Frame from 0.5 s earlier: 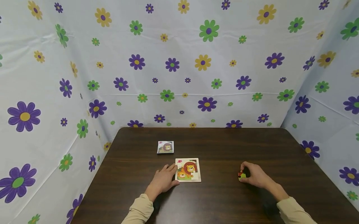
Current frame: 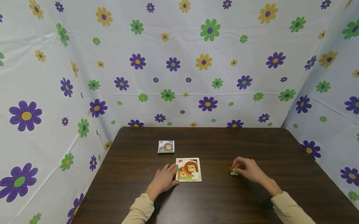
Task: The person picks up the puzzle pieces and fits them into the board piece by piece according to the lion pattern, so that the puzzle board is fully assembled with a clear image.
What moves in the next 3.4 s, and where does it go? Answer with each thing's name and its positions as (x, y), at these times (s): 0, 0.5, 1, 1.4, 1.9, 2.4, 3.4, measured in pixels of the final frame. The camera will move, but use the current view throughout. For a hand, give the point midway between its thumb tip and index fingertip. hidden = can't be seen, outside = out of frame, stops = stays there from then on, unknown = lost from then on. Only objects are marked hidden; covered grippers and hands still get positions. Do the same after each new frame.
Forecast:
green and orange corner puzzle piece: (234, 171) (219, 166) (201, 170) (196, 174) stops
right hand: (235, 170) (220, 165) (201, 169) (196, 173) (196, 173) (194, 175) (193, 177)

